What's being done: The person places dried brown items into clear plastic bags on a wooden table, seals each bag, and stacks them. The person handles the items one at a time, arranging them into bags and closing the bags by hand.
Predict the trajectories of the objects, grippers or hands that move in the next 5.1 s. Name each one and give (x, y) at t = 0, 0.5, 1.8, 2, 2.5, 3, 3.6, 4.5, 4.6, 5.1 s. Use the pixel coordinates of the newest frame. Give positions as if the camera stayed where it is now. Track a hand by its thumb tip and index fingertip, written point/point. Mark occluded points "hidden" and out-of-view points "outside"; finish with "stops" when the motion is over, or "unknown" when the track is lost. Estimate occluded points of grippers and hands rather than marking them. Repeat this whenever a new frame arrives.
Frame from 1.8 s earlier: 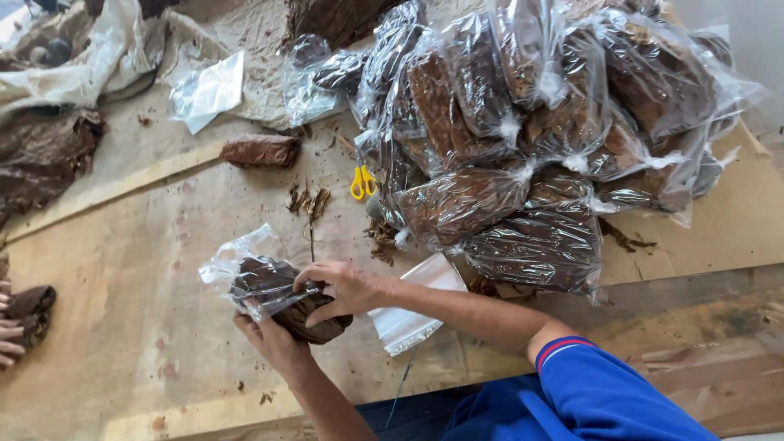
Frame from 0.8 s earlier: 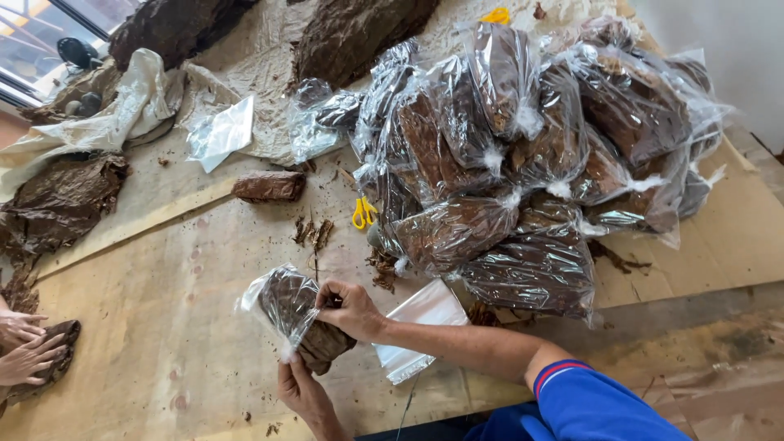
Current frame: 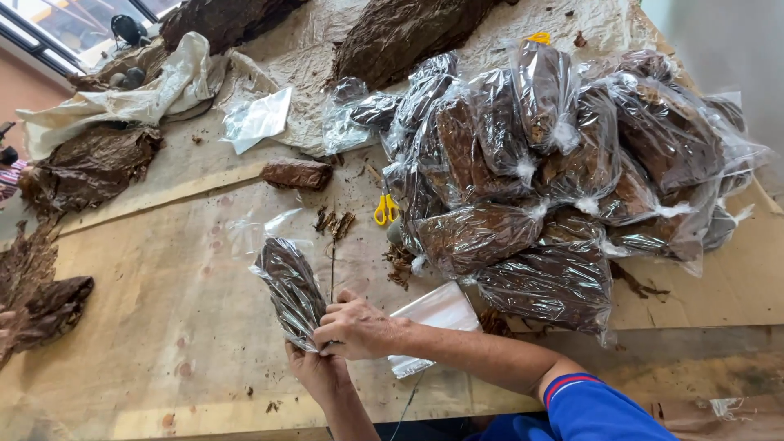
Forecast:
bundle of dried brown leaves: (294, 294) (331, 283) (293, 285) (314, 288) (338, 263) (338, 264) (314, 292) (386, 317) (386, 309) (387, 293)
clear plastic bag: (289, 284) (327, 263) (297, 306) (312, 313) (330, 286) (314, 282) (305, 281) (368, 287) (368, 285) (360, 267)
left hand: (320, 329)/(298, 319) (350, 321)/(326, 307) (306, 312)/(279, 303) (332, 333)/(320, 322) (324, 337)/(291, 317) (344, 327)/(334, 283) (297, 279)/(308, 261) (321, 313)/(310, 299) (301, 316)/(295, 308) (346, 269)/(338, 253)
right hand: (320, 350)/(322, 347) (323, 316)/(317, 296) (306, 346)/(300, 323) (324, 276)/(338, 228) (338, 264)/(340, 244) (351, 247)/(342, 241) (345, 304)/(339, 233) (374, 302)/(368, 288) (376, 293)/(369, 278) (364, 277)/(360, 252)

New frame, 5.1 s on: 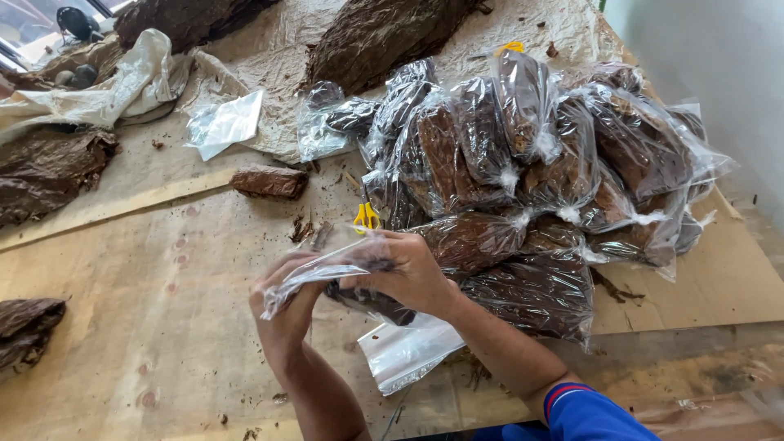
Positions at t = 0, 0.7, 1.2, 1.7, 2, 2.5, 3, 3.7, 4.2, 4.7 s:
bundle of dried brown leaves: (371, 298) (390, 331) (394, 288) (385, 290) (393, 313) (394, 316) (344, 288) (304, 279) (303, 296) (342, 294)
clear plastic bag: (343, 272) (356, 309) (416, 265) (427, 277) (435, 281) (444, 280) (325, 252) (242, 239) (243, 283) (305, 271)
left hand: (328, 274)/(319, 258) (357, 297)/(354, 301) (407, 334)/(386, 249) (410, 316)/(396, 280) (409, 322)/(392, 294) (416, 321)/(392, 311) (355, 310)/(331, 293) (323, 274)/(289, 269) (294, 308)/(262, 280) (341, 292)/(324, 277)
right hand: (349, 282)/(343, 257) (353, 347)/(345, 324) (394, 266)/(389, 245) (396, 294)/(396, 265) (417, 298)/(397, 294) (435, 312)/(425, 304) (418, 318)/(352, 226) (338, 314)/(347, 299) (348, 318)/(361, 306) (352, 314)/(339, 273)

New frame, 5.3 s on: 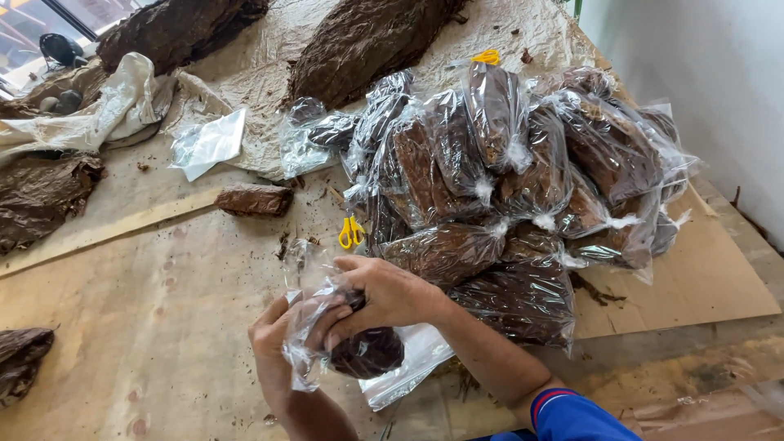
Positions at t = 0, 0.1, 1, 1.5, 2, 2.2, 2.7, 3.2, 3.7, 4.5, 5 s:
bundle of dried brown leaves: (359, 337) (357, 329) (369, 373) (375, 378) (378, 355) (383, 347) (324, 229) (402, 326) (353, 296) (335, 267) (321, 270)
clear plastic bag: (331, 328) (329, 323) (350, 361) (354, 361) (354, 340) (364, 325) (326, 235) (398, 323) (353, 286) (339, 254) (328, 259)
left hand: (336, 320)/(318, 294) (345, 321)/(324, 300) (331, 323)/(329, 314) (291, 311)/(293, 307) (278, 293)/(282, 295) (280, 288)/(285, 291) (363, 305)/(356, 298) (365, 281)/(357, 272) (331, 240)/(328, 235) (337, 257)/(335, 252) (330, 262)/(330, 253)
right hand: (336, 342)/(325, 312) (340, 341)/(333, 320) (331, 409)/(327, 379) (321, 410)/(362, 364) (350, 352)/(352, 345) (355, 321)/(363, 319) (370, 284)/(369, 274) (368, 304)/(361, 306) (343, 241)/(336, 234) (339, 238)/(331, 230) (333, 248)/(326, 240)

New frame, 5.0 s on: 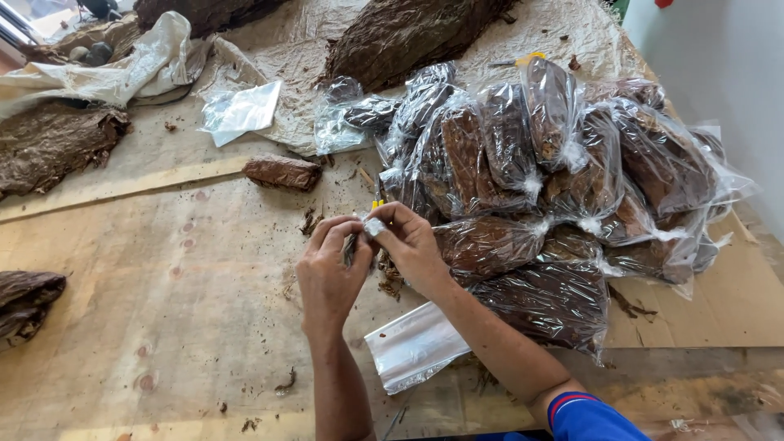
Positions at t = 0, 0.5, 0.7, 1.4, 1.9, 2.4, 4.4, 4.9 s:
bundle of dried brown leaves: (354, 249) (351, 246) (355, 254) (376, 267) (374, 272) (368, 286) hidden hidden
clear plastic bag: (363, 239) (358, 237) (359, 241) (376, 260) (373, 267) (367, 281) hidden hidden
left hand: (363, 242)/(364, 234) (362, 238)/(358, 232) (355, 236)/(354, 230) (373, 239)/(366, 227) (360, 236)/(352, 235) (348, 235)/(341, 234) unknown
right hand: (370, 229)/(365, 220) (367, 228)/(362, 220) (362, 235)/(361, 227) (373, 224)/(370, 226) (363, 230)/(360, 224) (352, 244)/(338, 225) unknown

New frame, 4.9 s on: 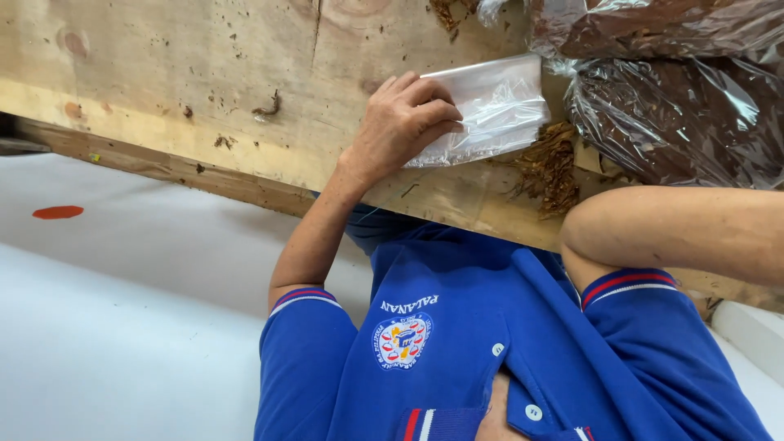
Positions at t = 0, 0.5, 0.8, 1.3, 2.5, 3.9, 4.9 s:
clear plastic bag: (480, 104) (451, 23) (458, 35) outside outside outside outside
stack of empty clear plastic bags: (478, 120) (451, 121) (451, 121) (451, 121) (470, 105) (427, 90) (427, 90)
left hand: (463, 121)/(452, 117) (411, 66)/(394, 62) (434, 87)/(399, 41) (380, 62)/(369, 52) (443, 122)/(453, 92) outside outside

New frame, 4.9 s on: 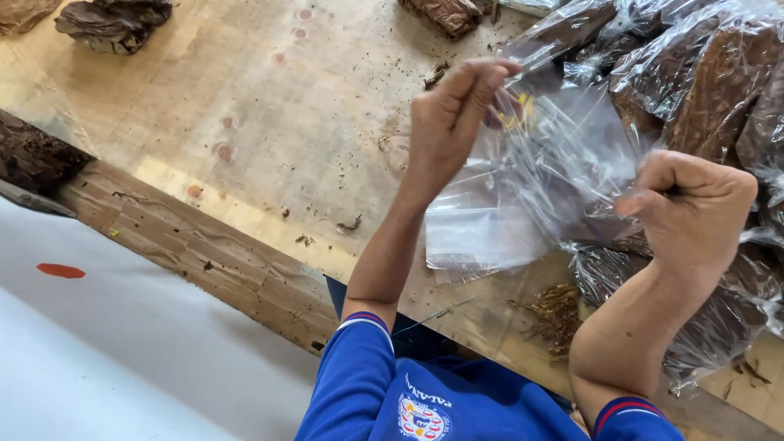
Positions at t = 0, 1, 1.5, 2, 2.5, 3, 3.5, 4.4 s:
clear plastic bag: (557, 159) (562, 199) (596, 134) (583, 135) (569, 168) (574, 186) (573, 194) (589, 176)
left hand: (490, 80)/(505, 71) (481, 137)/(488, 137) (502, 203)/(502, 196) (559, 186)/(547, 55) (570, 166)/(566, 159) (587, 197)/(595, 144) (569, 170)/(567, 168) (558, 161)/(542, 148)
right hand: (614, 204)/(648, 214) (582, 200)/(588, 189) (663, 121)/(696, 133) (623, 148)/(650, 156) (580, 187)/(613, 149) (603, 176)/(607, 168) (608, 174)/(615, 148) (635, 151)/(645, 154)

